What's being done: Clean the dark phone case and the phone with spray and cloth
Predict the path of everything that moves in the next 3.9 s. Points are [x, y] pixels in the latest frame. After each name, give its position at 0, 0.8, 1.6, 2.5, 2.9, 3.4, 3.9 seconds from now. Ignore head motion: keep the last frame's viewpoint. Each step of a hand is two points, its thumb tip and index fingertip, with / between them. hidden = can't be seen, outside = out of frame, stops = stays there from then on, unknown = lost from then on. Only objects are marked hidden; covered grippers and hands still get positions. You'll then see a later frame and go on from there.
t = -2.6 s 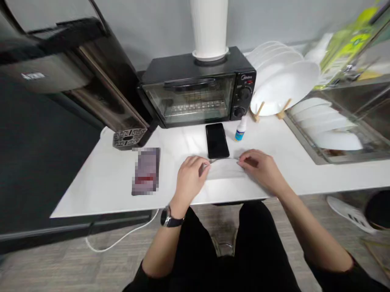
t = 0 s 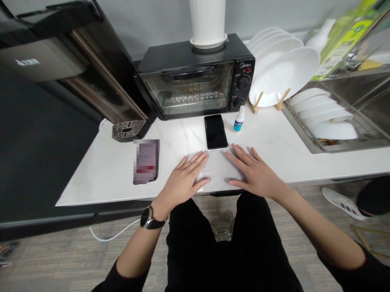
small white spray bottle with blue label: [239, 120] [239, 120] [230, 120] [233, 125] [230, 134] [240, 130] [242, 134]
small clear spray cap: [242, 109] [242, 109] [225, 115] [223, 120] [206, 123] [206, 124] [210, 123]
left hand: [211, 182]/[211, 157] [222, 124]/[224, 115] [227, 133]/[227, 112] [224, 119]/[215, 132] [212, 114]/[204, 129] [215, 115]/[207, 129] [219, 116]/[209, 130]
right hand: [229, 183]/[226, 153] [276, 86]/[260, 94] [221, 125]/[225, 125] [226, 120]/[236, 125] [223, 140]/[229, 143] [245, 107]/[243, 141] [236, 120]/[240, 144]

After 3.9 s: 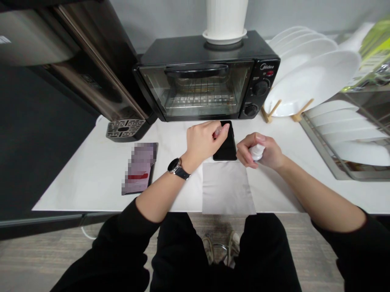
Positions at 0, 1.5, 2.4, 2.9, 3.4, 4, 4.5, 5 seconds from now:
small white spray bottle with blue label: [257, 152] [240, 146] [235, 160] [236, 164] [240, 162] [239, 147] [242, 144] [267, 126]
small clear spray cap: [218, 132] [219, 132] [218, 132] [219, 132] [220, 133] [223, 136] [235, 141] [274, 113]
left hand: [229, 124]/[216, 139] [231, 125]/[216, 139] [230, 125]/[217, 140] [231, 126]/[218, 140] [231, 127]/[218, 141] [235, 131]/[222, 142] [239, 149]/[233, 146] [224, 139]/[217, 130]
right hand: [254, 135]/[253, 163] [236, 146]/[234, 152] [222, 167]/[242, 164] [224, 168]/[242, 165] [231, 166]/[245, 167] [228, 147]/[237, 150] [230, 141]/[238, 150] [281, 104]/[261, 123]

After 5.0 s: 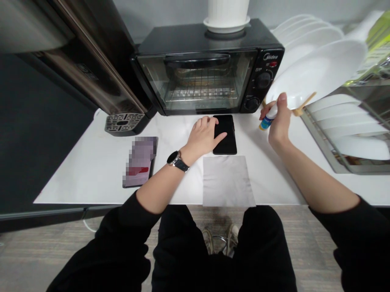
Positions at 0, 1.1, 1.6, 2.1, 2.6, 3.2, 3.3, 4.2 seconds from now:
black smartphone: [225, 134] [228, 127] [231, 136] [230, 133] [234, 134] [233, 133] [233, 132] [231, 118]
dark translucent phone case: hidden hidden [230, 139] [230, 135] [234, 135] [233, 135] [233, 134] [232, 120]
left hand: [224, 133]/[217, 124] [225, 139]/[219, 123] [223, 148]/[228, 126] [223, 147]/[227, 122] [227, 148]/[231, 121] [227, 149]/[231, 118] [227, 149]/[232, 117] [233, 136]/[225, 105]
right hand: [282, 96]/[262, 117] [276, 101]/[280, 96] [242, 125]/[234, 116] [242, 113]/[233, 129] [253, 112]/[237, 125] [252, 109]/[231, 121] [252, 109]/[232, 123] [249, 108]/[233, 115]

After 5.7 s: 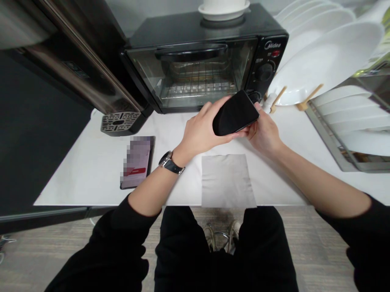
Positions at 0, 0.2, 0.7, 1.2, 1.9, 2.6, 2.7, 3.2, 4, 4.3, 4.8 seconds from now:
grey cleaning cloth: [227, 181] [227, 181] [227, 181] [227, 181] [227, 181] [227, 181] [227, 181] [227, 181] [227, 181] [227, 181] [252, 134]
black smartphone: [235, 114] [236, 113] [237, 111] [230, 118] [224, 125] [221, 129] [221, 129] [220, 130] [220, 126] stops
dark translucent phone case: [236, 116] [238, 116] [241, 119] [243, 154] [243, 156] [239, 155] [238, 155] [237, 155] [213, 123] [212, 137] [225, 160]
right hand: [253, 98]/[239, 112] [255, 99]/[240, 110] [257, 102]/[243, 113] [248, 107]/[240, 132] [247, 111]/[241, 134] [241, 114]/[235, 134] [241, 115]/[235, 134] [240, 116]/[235, 134] [223, 152]/[219, 148] [225, 161]/[228, 160] [260, 108]/[258, 119]

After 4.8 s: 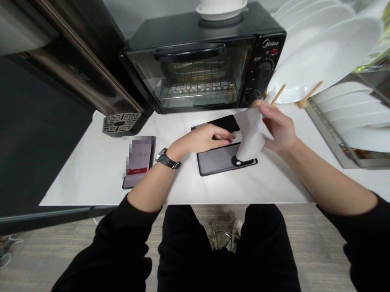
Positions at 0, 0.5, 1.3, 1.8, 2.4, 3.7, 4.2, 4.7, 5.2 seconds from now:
grey cleaning cloth: [251, 132] [220, 154] [237, 144] [213, 146] [241, 146] [244, 148] [211, 156] [241, 152] [212, 161]
left hand: [230, 144]/[237, 140] [219, 121]/[228, 121] [217, 172]/[213, 141] [221, 177]/[216, 131] [221, 174]/[216, 135] [222, 171]/[220, 138] stops
right hand: [258, 107]/[257, 118] [222, 159]/[220, 159] [241, 155]/[230, 153] [215, 154]/[212, 156] [246, 155]/[242, 156] [248, 142]/[245, 142] [219, 164]/[212, 169] [247, 146]/[246, 147] [220, 163]/[212, 169]

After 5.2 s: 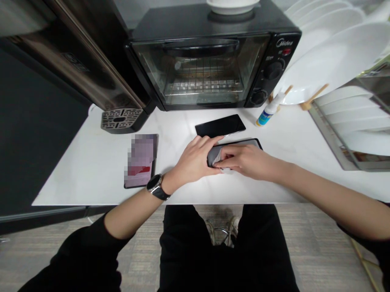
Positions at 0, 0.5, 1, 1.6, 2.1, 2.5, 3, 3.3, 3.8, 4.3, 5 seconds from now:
grey cleaning cloth: [220, 161] [250, 145] [222, 161] [243, 151] [228, 157] [253, 152] [218, 166] [244, 163] [245, 155] [221, 165] [229, 150]
dark translucent phone case: [232, 153] [231, 154] [231, 154] [229, 154] [229, 153] [230, 155] [238, 150] [230, 154] [229, 154] [232, 151] [223, 155]
right hand: [225, 162]/[216, 168] [256, 147]/[247, 145] [227, 165]/[220, 169] [245, 146]/[241, 146] [232, 163]/[227, 166] [259, 150]/[253, 150] [213, 162]/[208, 163] [246, 158]/[237, 162] [246, 151]/[239, 149] [221, 162]/[219, 165] [230, 150]/[229, 152]

